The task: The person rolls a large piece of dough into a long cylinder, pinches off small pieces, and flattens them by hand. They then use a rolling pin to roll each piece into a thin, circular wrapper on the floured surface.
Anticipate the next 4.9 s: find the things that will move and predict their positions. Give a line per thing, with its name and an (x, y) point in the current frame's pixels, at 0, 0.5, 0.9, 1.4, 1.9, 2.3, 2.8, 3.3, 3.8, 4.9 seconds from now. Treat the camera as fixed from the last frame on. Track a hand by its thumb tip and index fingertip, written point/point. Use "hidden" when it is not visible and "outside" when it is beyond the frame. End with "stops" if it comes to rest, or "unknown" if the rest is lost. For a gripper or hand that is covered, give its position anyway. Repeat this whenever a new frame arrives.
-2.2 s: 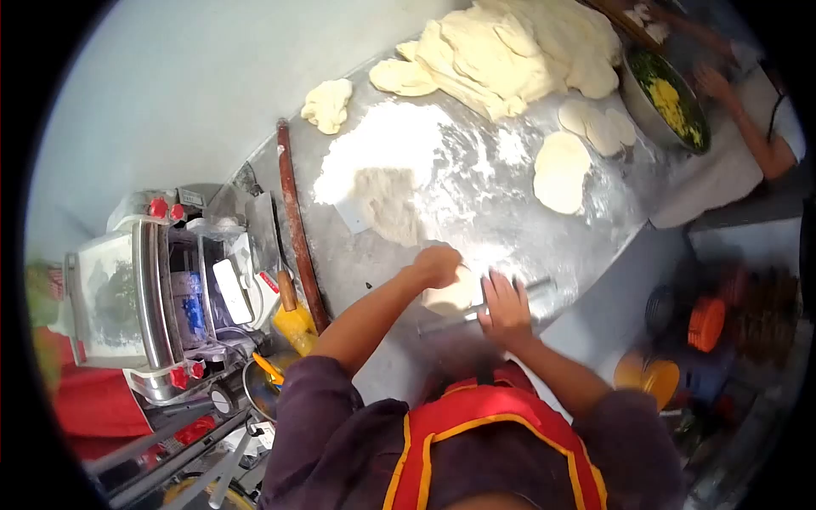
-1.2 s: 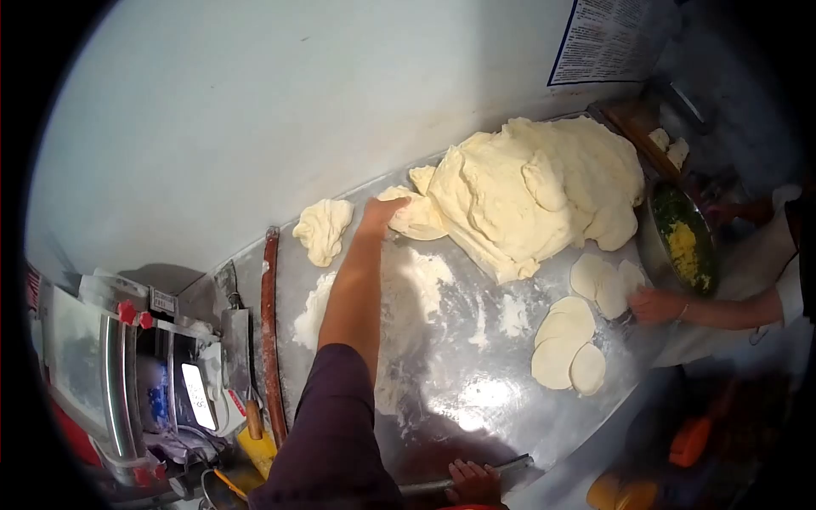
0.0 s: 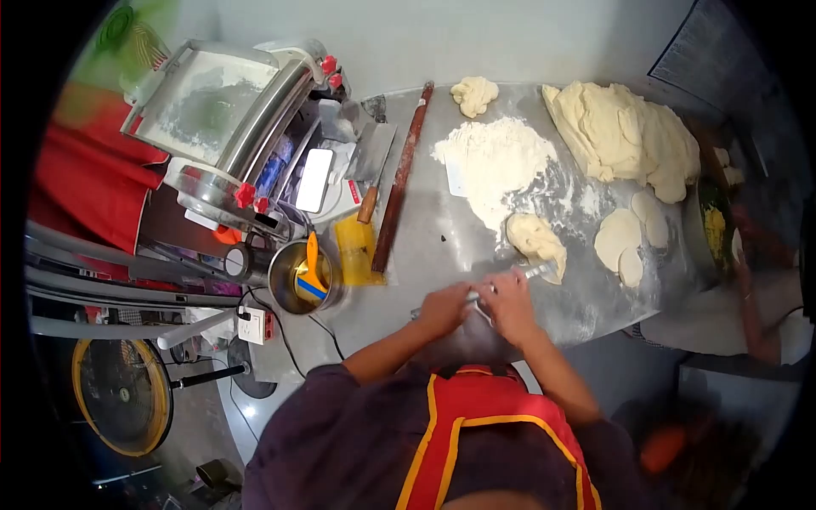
grey metal rolling pin: (482, 292) (418, 198) (414, 207) stops
elongated piece of dough: (535, 244) (535, 244) (535, 244) (529, 240) (530, 258) (532, 256) (537, 251) (544, 281) (580, 322) (594, 282)
left hand: (474, 309)/(469, 290) (415, 237)/(415, 213) (418, 308)/(408, 277) (474, 255)/(471, 231) (527, 268)/(522, 251) (529, 241)/(521, 240) (538, 243)/(532, 233) (525, 288)/(535, 264) (563, 331)/(584, 323) (573, 288)/(585, 274)
right hand: (489, 302)/(479, 284) (530, 309)/(537, 287) (549, 316)/(559, 297) (530, 264)/(541, 243) (528, 270)/(538, 254) (543, 245)/(542, 243) (538, 242)/(544, 236) (547, 287)/(551, 269) (577, 351)/(591, 330) (599, 306)/(601, 284)

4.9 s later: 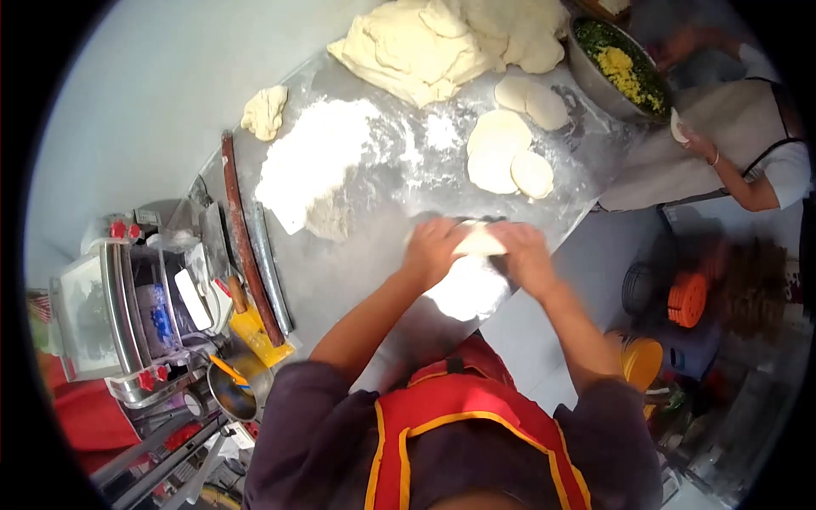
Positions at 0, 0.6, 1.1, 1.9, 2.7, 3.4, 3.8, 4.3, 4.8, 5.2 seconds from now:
elongated piece of dough: (476, 238) (423, 284) (406, 253) (401, 278) (422, 282) (409, 284) (402, 284) (408, 278) stops
left hand: (461, 252)/(466, 229) (412, 311)/(401, 283) (394, 242)/(385, 219) (398, 295)/(394, 276) (422, 312)/(411, 279) (383, 309)/(362, 283) (340, 245)/(311, 237) (394, 243)/(374, 215) (418, 277)/(407, 248) (407, 293)/(385, 263)
right hand: (505, 254)/(491, 230) (406, 315)/(408, 282) (392, 247)/(396, 221) (398, 310)/(399, 280) (464, 305)/(463, 266) (447, 292)/(445, 260) (445, 301)/(444, 268) (452, 268)/(454, 238) (440, 233)/(444, 212) (441, 292)/(441, 259)

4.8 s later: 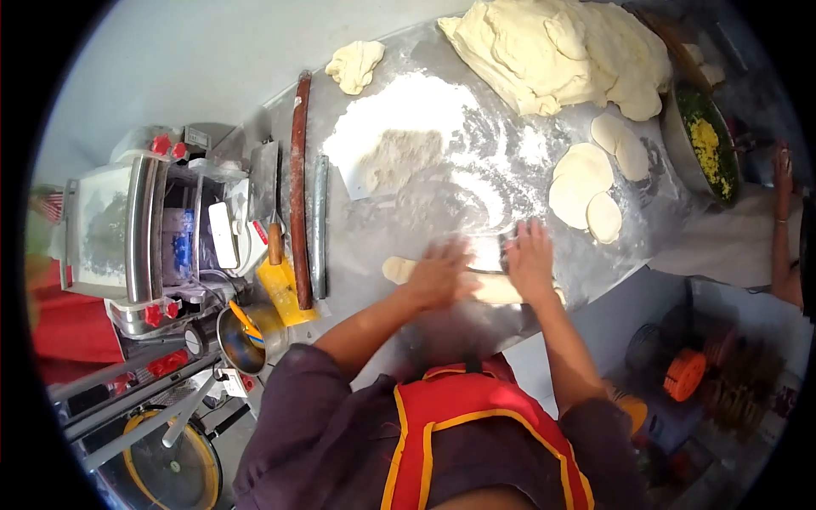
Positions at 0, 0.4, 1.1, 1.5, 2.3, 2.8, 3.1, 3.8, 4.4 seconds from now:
elongated piece of dough: (477, 284) (473, 283) (471, 276) (452, 250) (451, 244) (456, 279) (430, 253) (424, 251) (422, 253)
left hand: (476, 285)/(470, 252) (459, 297)/(448, 261) (435, 285)/(439, 258) (410, 258)/(407, 241) (425, 220)/(412, 192) (422, 292)/(430, 262) (391, 267)/(391, 236) (500, 264)/(490, 238) (493, 254)/(489, 251)
right hand: (508, 248)/(517, 228) (492, 305)/(503, 274) (524, 295)/(525, 265) (504, 262)/(505, 241) (426, 222)/(440, 193) (520, 296)/(528, 262) (492, 270)/(496, 244) (489, 248)/(490, 232) (497, 249)/(497, 237)

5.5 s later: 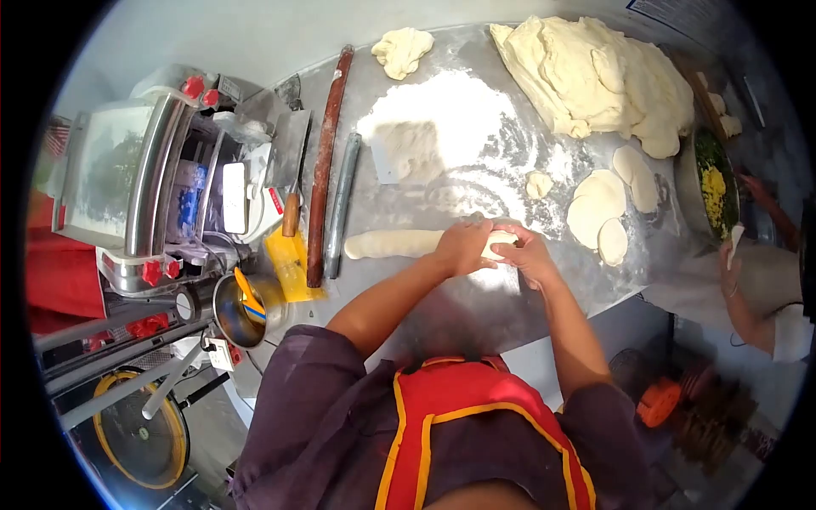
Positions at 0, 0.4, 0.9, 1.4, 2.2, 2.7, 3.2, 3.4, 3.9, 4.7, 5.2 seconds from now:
elongated piece of dough: (431, 242) (429, 244) (424, 213) (420, 246) (428, 248) (421, 246) (417, 244) (417, 246) (419, 250) (408, 247) (423, 254)
small dough piece: hidden hidden hidden hidden hidden (516, 265) (545, 213) (550, 217) stops
left hand: (493, 265)/(487, 236) (425, 263)/(413, 228) (424, 210)/(413, 178) (471, 268)/(471, 225) (492, 262)/(488, 245) (491, 252)/(487, 250) (473, 260)/(466, 229) (475, 266)/(470, 237) (470, 262)/(467, 258) (465, 264)/(459, 237) (468, 265)/(466, 259)
right hand: (493, 247)/(493, 231) (483, 261)/(495, 233) (464, 207)/(474, 178) (491, 263)/(488, 234) (490, 257)/(493, 245) (506, 267)/(507, 253) (531, 222)/(548, 199) (472, 258)/(475, 234) (476, 258)/(476, 247) (472, 244)/(484, 222) (469, 260)/(473, 250)

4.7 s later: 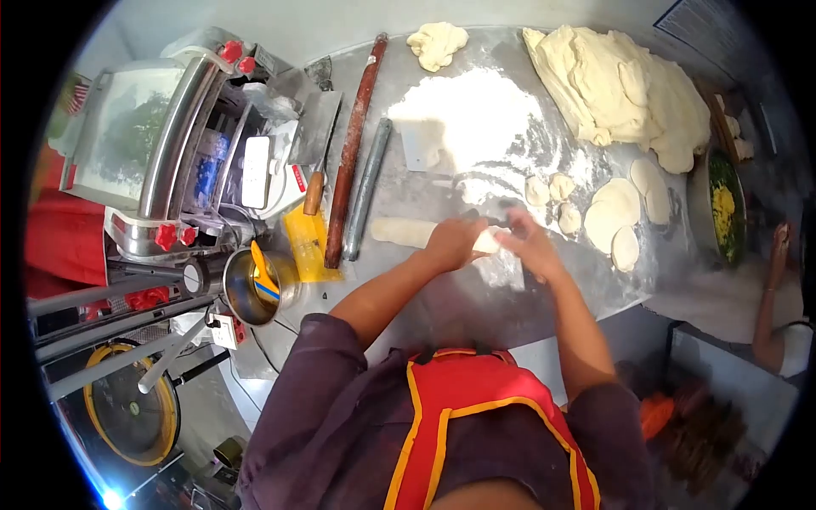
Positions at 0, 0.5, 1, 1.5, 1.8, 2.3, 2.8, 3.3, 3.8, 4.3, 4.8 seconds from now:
elongated piece of dough: (431, 235) (446, 243) (436, 235) (432, 236) (430, 238) (412, 230) (431, 236) (430, 241) (426, 232) (431, 242) (428, 241)
left hand: (486, 256)/(482, 229) (488, 258)/(486, 252) (493, 251)/(481, 223) (478, 260)/(473, 233) (473, 250)/(470, 245) (465, 247)/(452, 209) (470, 259)/(461, 233) (463, 251)/(461, 247) (457, 249)/(445, 212) (460, 259)/(450, 237) (449, 246)/(442, 243)
right hand: (496, 236)/(508, 217) (491, 253)/(496, 243) (537, 230)/(547, 217) (469, 249)/(471, 234) (472, 252)/(475, 240) (506, 203)/(517, 186) (461, 249)/(463, 230) (463, 252)/(467, 238) (506, 234)/(518, 214) (447, 253)/(451, 233) (451, 251)/(451, 239)

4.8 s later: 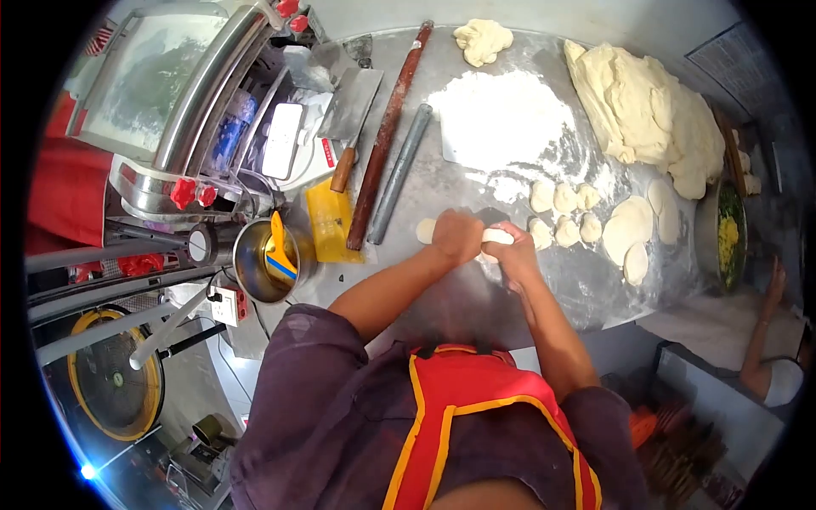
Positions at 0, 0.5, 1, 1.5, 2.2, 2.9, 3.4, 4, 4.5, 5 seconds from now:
elongated piece of dough: (459, 233) (440, 220) (463, 246) (458, 253) (442, 237) (456, 245) (450, 250) (431, 225) hidden hidden
small dough piece: hidden hidden hidden hidden hidden hidden (479, 255) (468, 184) stops
left hand: (478, 240)/(469, 237) (454, 235)/(441, 211) (475, 259)/(467, 236) (469, 257)/(465, 255) (448, 252)/(436, 223) (461, 256)/(453, 242) (451, 242)/(441, 236) (451, 230)/(437, 228) (501, 220)/(495, 203) (512, 203)/(516, 192)
right hand: (484, 245)/(485, 233) (509, 199)/(519, 178) (467, 258)/(471, 237) (471, 260)/(474, 248) (492, 241)/(508, 222) (455, 255)/(457, 239) (465, 256)/(466, 236) (463, 196)/(474, 175) (511, 202)/(521, 193) (520, 197)/(521, 192)

